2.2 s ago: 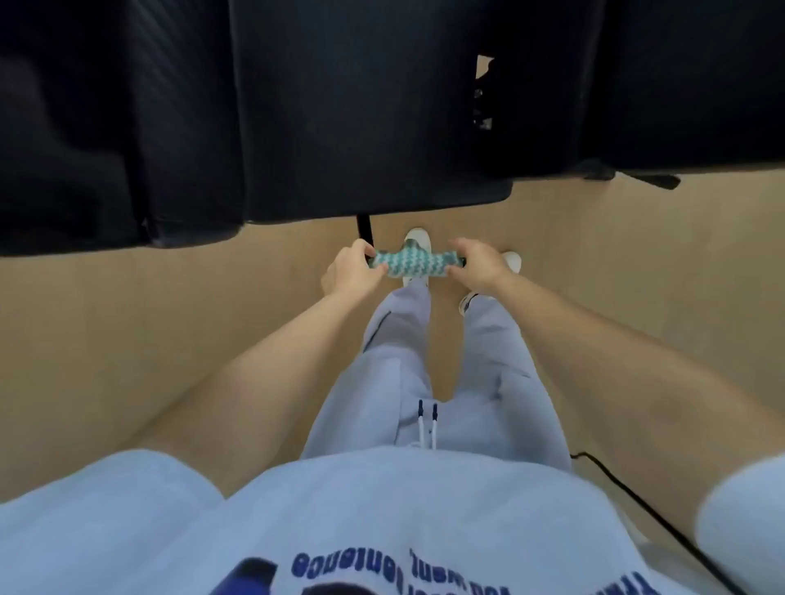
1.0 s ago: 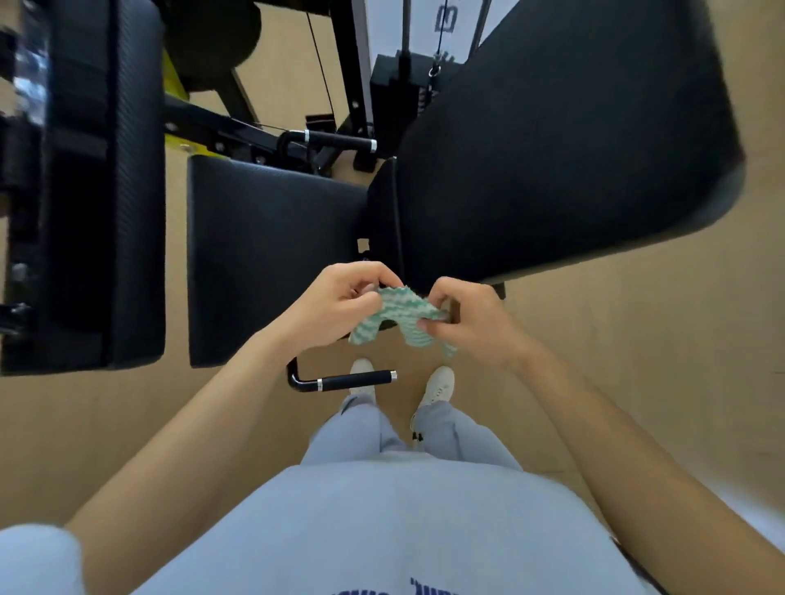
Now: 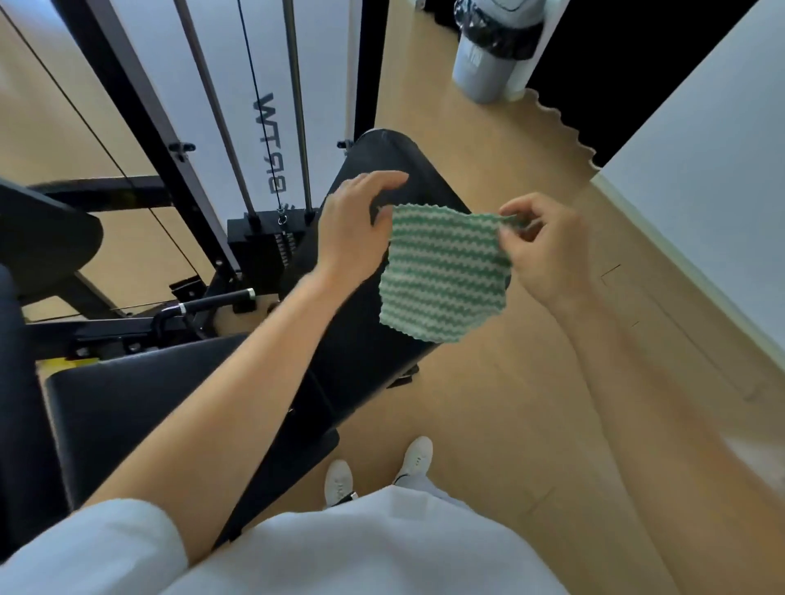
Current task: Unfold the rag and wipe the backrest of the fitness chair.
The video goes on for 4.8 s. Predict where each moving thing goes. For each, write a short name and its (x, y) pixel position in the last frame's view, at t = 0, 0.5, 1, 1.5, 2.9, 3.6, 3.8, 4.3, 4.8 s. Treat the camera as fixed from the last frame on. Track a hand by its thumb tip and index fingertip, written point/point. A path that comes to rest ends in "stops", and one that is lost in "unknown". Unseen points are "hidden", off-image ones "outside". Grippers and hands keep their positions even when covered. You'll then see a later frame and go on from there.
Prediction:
green and white striped rag: (444, 271) (433, 249) (356, 336) (371, 328) (421, 299) (377, 340) (345, 367) (383, 311) (442, 238)
left hand: (383, 209)/(400, 181) (443, 302)/(431, 262) (369, 380)/(350, 349) (375, 353)/(350, 326) (452, 307)/(402, 265) (391, 351)/(359, 326) (354, 372)/(321, 361) (402, 308)/(365, 280) (465, 220)/(440, 173)
right hand: (500, 225)/(499, 210) (452, 282)/(460, 245) (375, 379)/(352, 334) (388, 371)/(369, 324) (482, 244)/(475, 230) (476, 253)/(485, 252) (421, 311)/(434, 300) (429, 311)/(432, 307) (478, 205)/(474, 194)

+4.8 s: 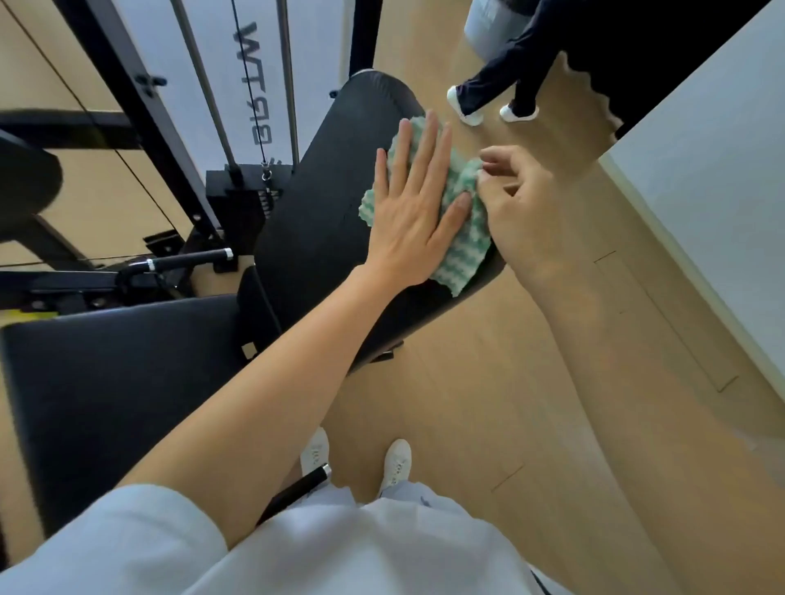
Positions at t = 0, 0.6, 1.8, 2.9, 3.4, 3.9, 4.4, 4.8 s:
green and white striped rag: (435, 209) (289, 310) (389, 104) (466, 235) (341, 232) (356, 117) (278, 224) (260, 255)
left hand: (463, 189)/(439, 130) (293, 311)/(271, 311) (390, 59)/(378, 95) (476, 293)/(506, 284) (350, 250)/(338, 214) (345, 107)/(352, 102) (264, 198)/(283, 224) (264, 250)/(263, 250)
right hand: (480, 172)/(476, 159) (387, 173)/(412, 91) (395, 177)/(455, 94) (526, 243)/(516, 226) (408, 190)/(436, 128) (378, 165)/(426, 105) (313, 167)/(336, 109) (263, 215)/(301, 196)

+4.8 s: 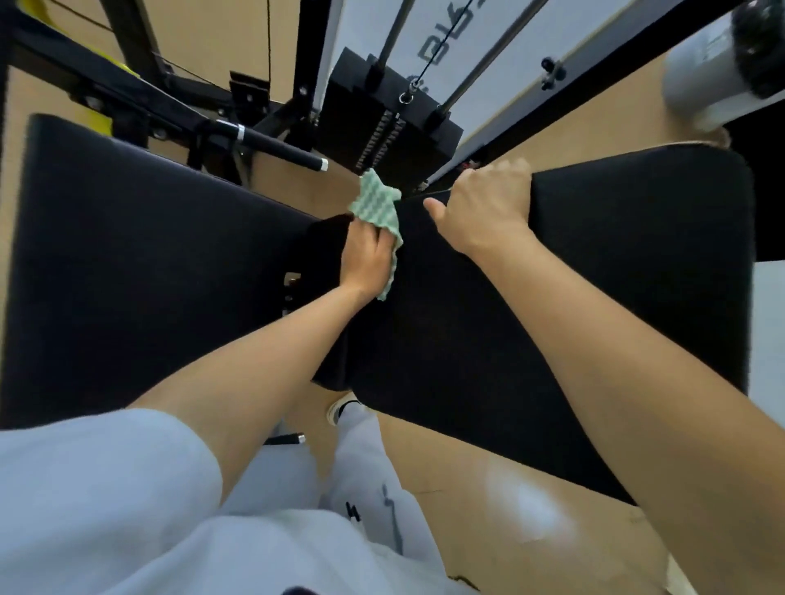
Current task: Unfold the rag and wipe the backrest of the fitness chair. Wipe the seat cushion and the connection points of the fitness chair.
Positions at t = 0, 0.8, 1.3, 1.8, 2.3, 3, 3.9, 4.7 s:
green and white striped rag: (379, 218) (391, 203) (359, 210) (365, 211) (337, 222) (359, 215) (365, 198) (312, 323)
left hand: (390, 220)/(383, 210) (401, 184)/(403, 215) (369, 196)/(371, 218) (371, 207)/(370, 226) (343, 206)/(343, 231) (354, 220)/(364, 225) (360, 206)/(375, 213) (300, 308)/(307, 317)
right hand: (429, 196)/(481, 199) (429, 173)/(457, 205) (433, 174)/(457, 207) (432, 170)/(453, 203) (433, 169)/(453, 199) (424, 171)/(456, 207) (424, 170)/(457, 198) (422, 170)/(460, 198)

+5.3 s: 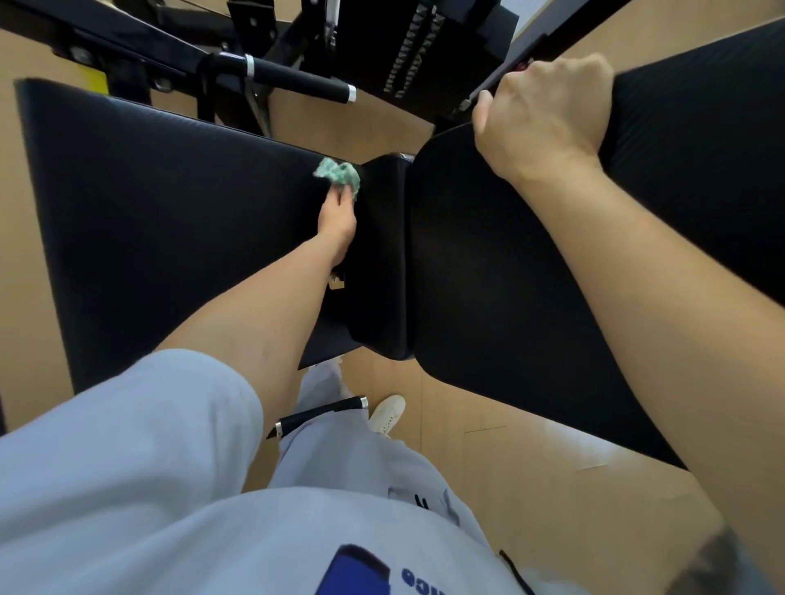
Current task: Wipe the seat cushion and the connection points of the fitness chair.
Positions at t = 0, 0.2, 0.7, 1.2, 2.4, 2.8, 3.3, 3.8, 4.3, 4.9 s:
green and white striped rag: (339, 177) (332, 227) (342, 169) (337, 271) (353, 328) (385, 327) (395, 172) (391, 337) (386, 161) (360, 272)
left hand: (348, 186)/(346, 181) (340, 222)/(337, 226) (345, 180)/(361, 188) (345, 262)/(360, 278) (353, 316)/(372, 331) (381, 306)/(389, 312) (403, 212)/(395, 178) (385, 370)/(378, 391) (402, 180)/(404, 178) (374, 271)/(375, 275)
right hand: (488, 78)/(541, 120) (477, 94)/(542, 126) (463, 110)/(527, 130) (447, 117)/(519, 134) (447, 115)/(519, 134) (449, 118)/(520, 139) (451, 115)/(514, 128) (451, 113)/(517, 135) stops

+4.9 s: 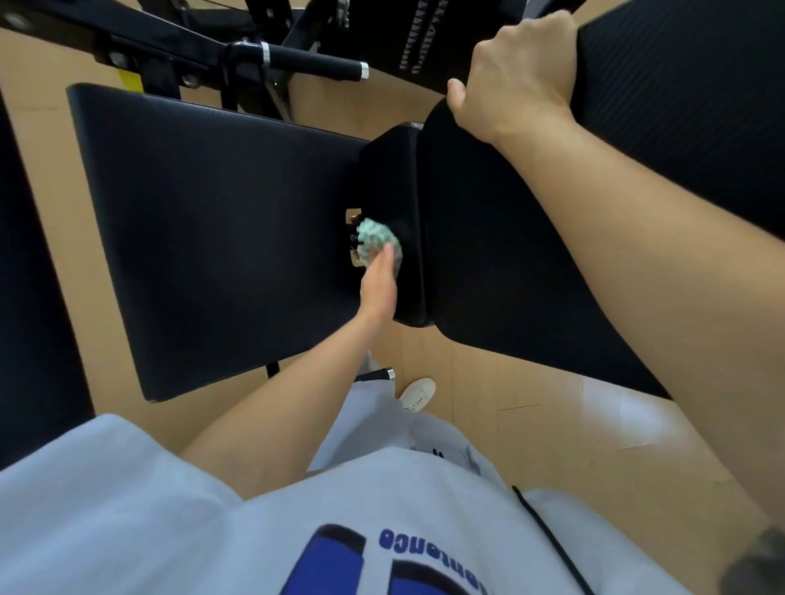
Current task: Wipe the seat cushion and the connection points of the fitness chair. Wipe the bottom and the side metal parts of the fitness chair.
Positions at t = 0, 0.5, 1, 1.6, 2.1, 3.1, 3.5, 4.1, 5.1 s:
green and white striped rag: (378, 244) (380, 122) (368, 183) (388, 308) (407, 367) (426, 327) (489, 364) outside outside
left hand: (391, 241)/(394, 248) (391, 126)/(371, 119) (386, 191)/(361, 193) (396, 285)/(413, 298) (405, 349)/(412, 355) (408, 335)/(419, 330) (463, 377)/(466, 355) (712, 539)/(763, 546) outside
right hand: (456, 72)/(519, 92) (455, 69)/(516, 86) (458, 69)/(517, 90) (422, 337)/(417, 329) (414, 350)/(401, 359) (444, 320)/(446, 316) (519, 361)/(518, 364) outside outside

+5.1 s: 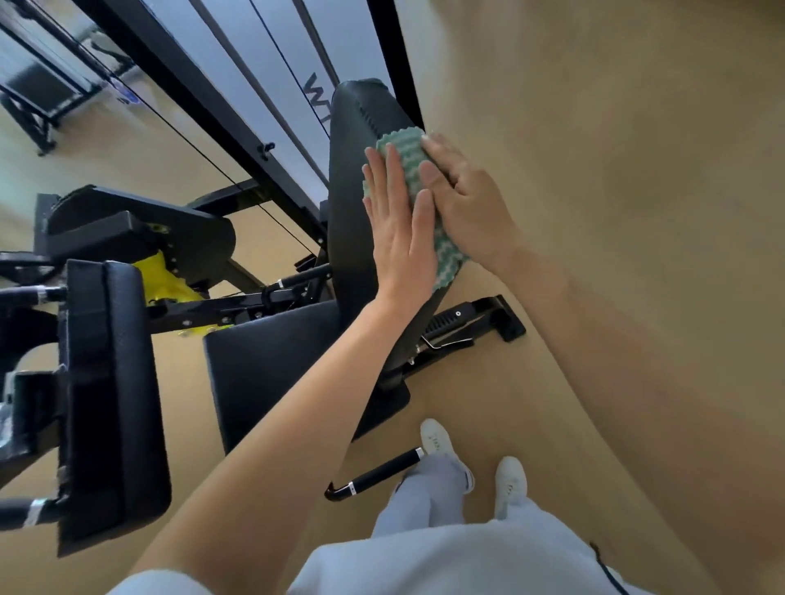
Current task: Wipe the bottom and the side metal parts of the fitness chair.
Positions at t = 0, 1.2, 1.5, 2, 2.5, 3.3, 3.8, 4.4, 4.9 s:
green and white striped rag: (411, 196) (422, 214) (425, 254) (390, 344) (385, 356) (388, 401) (393, 384) (414, 357) (507, 208)
left hand: (420, 189)/(391, 154) (444, 267)/(378, 221) (433, 295)/(394, 255) (383, 377)/(371, 329) (354, 362)/(368, 348) (366, 358)/(359, 318) (361, 364)/(359, 319) (373, 346)/(373, 321) (434, 215)/(386, 199)
right hand: (424, 165)/(422, 140) (442, 193)/(459, 171) (420, 274)/(468, 239) (378, 344)/(414, 321) (369, 349)/(419, 338) (382, 407)/(386, 402) (403, 373)/(394, 368) (435, 347)/(424, 342) (506, 200)/(468, 208)

